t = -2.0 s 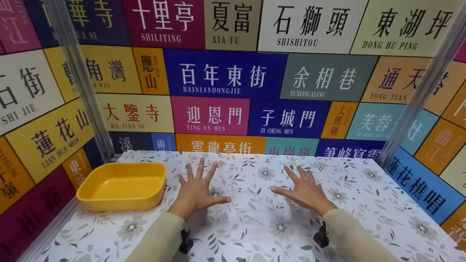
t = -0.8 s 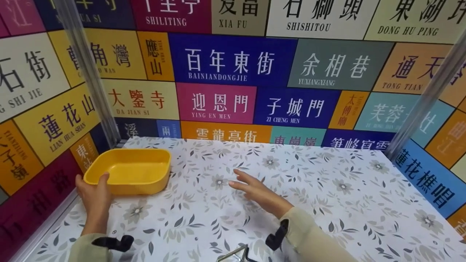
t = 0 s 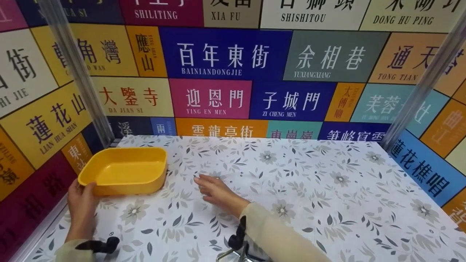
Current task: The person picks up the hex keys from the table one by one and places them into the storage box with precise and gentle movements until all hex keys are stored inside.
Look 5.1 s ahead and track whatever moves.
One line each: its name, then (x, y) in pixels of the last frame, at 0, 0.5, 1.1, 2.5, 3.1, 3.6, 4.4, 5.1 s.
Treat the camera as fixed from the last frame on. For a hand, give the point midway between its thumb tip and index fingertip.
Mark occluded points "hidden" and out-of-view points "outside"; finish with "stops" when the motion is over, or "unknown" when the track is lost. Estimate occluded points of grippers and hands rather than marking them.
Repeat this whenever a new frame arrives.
yellow plastic storage box: (124, 171) (125, 171) (136, 173) (161, 171) (180, 170) (198, 168) (228, 168) (242, 170)
left hand: (87, 176) (88, 176) (103, 175) (122, 171) (144, 170) (162, 167) (195, 164) (209, 165)
right hand: (202, 174) (192, 169) (182, 167) (202, 163) (222, 162) (239, 162) (271, 164) (286, 166)

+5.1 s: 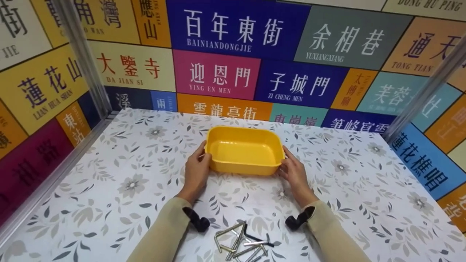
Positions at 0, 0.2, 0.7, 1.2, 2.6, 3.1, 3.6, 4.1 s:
pile of metal hex keys: (242, 243) (242, 243) (242, 243) (242, 243) (252, 245) (254, 239) (246, 206) (242, 190)
left hand: (211, 143) (211, 142) (212, 143) (212, 143) (269, 250) (272, 247) (268, 211) (265, 192)

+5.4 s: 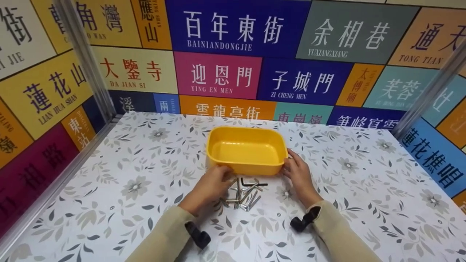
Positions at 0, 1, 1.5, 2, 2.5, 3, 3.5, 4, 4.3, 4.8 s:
brass-toned hex key: hidden hidden hidden (230, 187) (231, 178) (230, 150) (229, 148) (229, 152) hidden hidden
left hand: (236, 175) (233, 185) (232, 185) (233, 185) (239, 172) (240, 141) (236, 135) (236, 140) (234, 145) (233, 148)

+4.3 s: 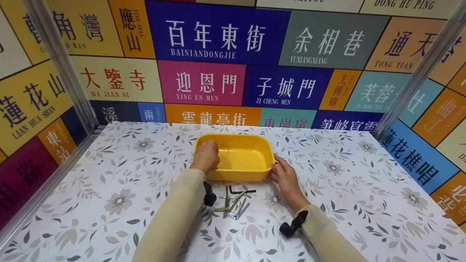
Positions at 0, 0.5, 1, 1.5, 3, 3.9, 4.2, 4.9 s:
left hand: (221, 153) (221, 156) (224, 150) (225, 140) (234, 192) (227, 196) (226, 195) (230, 190)

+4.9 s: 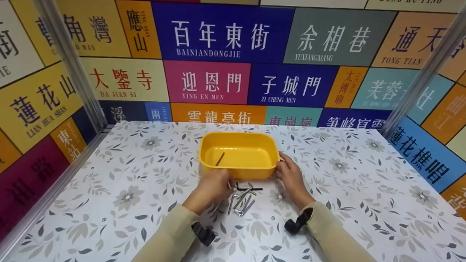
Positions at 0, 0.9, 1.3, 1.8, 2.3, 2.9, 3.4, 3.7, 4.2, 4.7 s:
brass-toned hex key: (232, 190) (245, 156) (239, 144) (242, 148) (243, 150) (244, 156) (245, 157) (238, 158) stops
left hand: (235, 187) (248, 156) (246, 142) (248, 147) (247, 151) (247, 156) (247, 157) (248, 152) (251, 146) (255, 170)

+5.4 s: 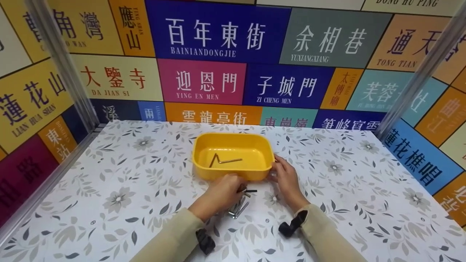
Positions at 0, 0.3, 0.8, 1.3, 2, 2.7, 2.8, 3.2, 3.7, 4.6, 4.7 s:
small silver hex key: hidden hidden hidden hidden (241, 195) (241, 183) (241, 176) (239, 154) (242, 148) (244, 155) (243, 155)
left hand: (246, 189) (246, 191) (246, 191) (245, 193) (244, 192) (250, 178) (251, 172) (250, 152) (253, 146) (255, 155) (254, 156)

